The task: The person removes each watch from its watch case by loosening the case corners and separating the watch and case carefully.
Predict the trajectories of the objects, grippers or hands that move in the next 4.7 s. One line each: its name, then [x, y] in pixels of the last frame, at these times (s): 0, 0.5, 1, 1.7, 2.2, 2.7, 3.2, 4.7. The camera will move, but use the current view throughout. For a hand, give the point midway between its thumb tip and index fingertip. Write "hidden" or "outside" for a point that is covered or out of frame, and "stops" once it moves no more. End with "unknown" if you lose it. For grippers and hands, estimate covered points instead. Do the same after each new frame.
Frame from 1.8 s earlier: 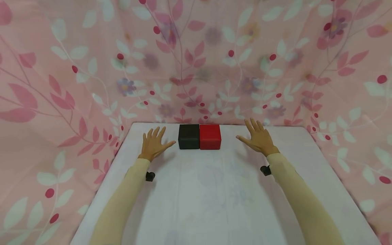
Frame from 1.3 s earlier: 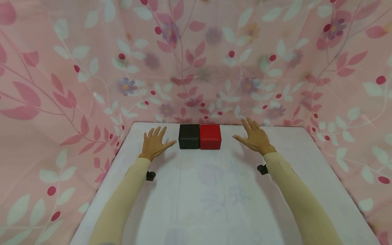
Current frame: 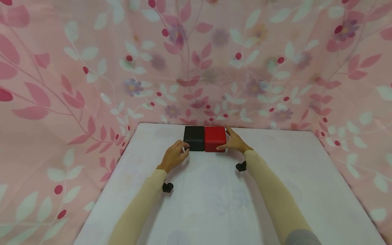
red watch case: [215, 139] [215, 139] [217, 145] [220, 160] stops
left hand: [187, 149] [187, 151] [187, 152] [193, 158] [195, 160] [205, 163] [210, 162] [209, 162]
right hand: [220, 136] [218, 136] [221, 142] [225, 156] [225, 159] [225, 158] [225, 158] [225, 151]

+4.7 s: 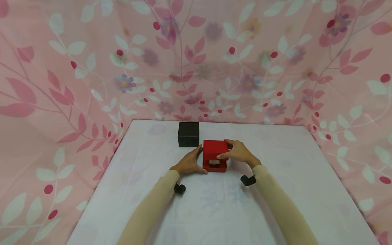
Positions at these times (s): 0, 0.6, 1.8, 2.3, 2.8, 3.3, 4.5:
cream-strap wristwatch: [214, 162] [214, 162] [214, 162] [214, 162] [214, 162] [215, 154] [215, 149]
right hand: [220, 147] [223, 136] [224, 133] [220, 150] [215, 158] [214, 158] [215, 152]

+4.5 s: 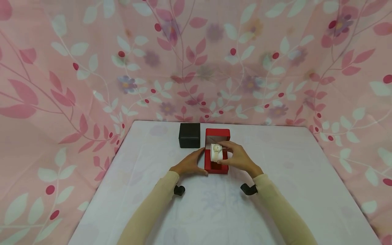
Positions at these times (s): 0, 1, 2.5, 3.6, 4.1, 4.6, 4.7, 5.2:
cream-strap wristwatch: [216, 150] [213, 154] [211, 153] [210, 154] [210, 156] [193, 186] stops
left hand: [206, 160] [214, 158] [213, 156] [213, 159] [213, 159] [208, 165] [207, 166] [182, 189]

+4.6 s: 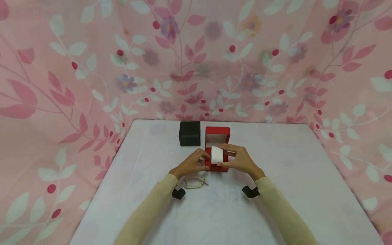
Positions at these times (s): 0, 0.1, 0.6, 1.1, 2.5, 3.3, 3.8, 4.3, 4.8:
cream-strap wristwatch: [195, 182] [195, 182] [195, 182] [191, 184] [182, 161] [184, 162] [183, 159] [185, 161] [185, 164]
left hand: [208, 164] [207, 165] [183, 187] [182, 184] [183, 161] [185, 163] [183, 159] [185, 161] [185, 168]

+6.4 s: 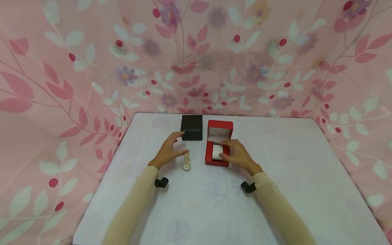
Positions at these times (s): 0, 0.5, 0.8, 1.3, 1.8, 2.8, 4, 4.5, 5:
red watch case: [219, 143] [219, 143] [220, 143] [220, 137] [222, 123] [224, 118] stops
black watch case: [192, 127] [192, 128] [192, 127] [192, 128] [193, 130] [196, 131] [220, 151] stops
white watch cushion: [217, 152] [218, 152] [218, 152] [219, 147] [221, 132] [222, 128] stops
left hand: [185, 142] [184, 127] [187, 125] [187, 125] [187, 128] [190, 129] [214, 149] [212, 150] [213, 152]
right hand: [218, 150] [224, 150] [221, 157] [221, 152] [223, 136] [224, 135] [227, 149] stops

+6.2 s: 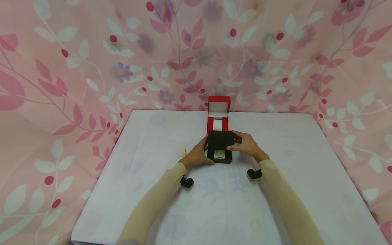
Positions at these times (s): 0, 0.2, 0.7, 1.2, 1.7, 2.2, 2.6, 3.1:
right hand: [228, 138] [231, 129] [233, 126] [227, 147] [221, 152] stops

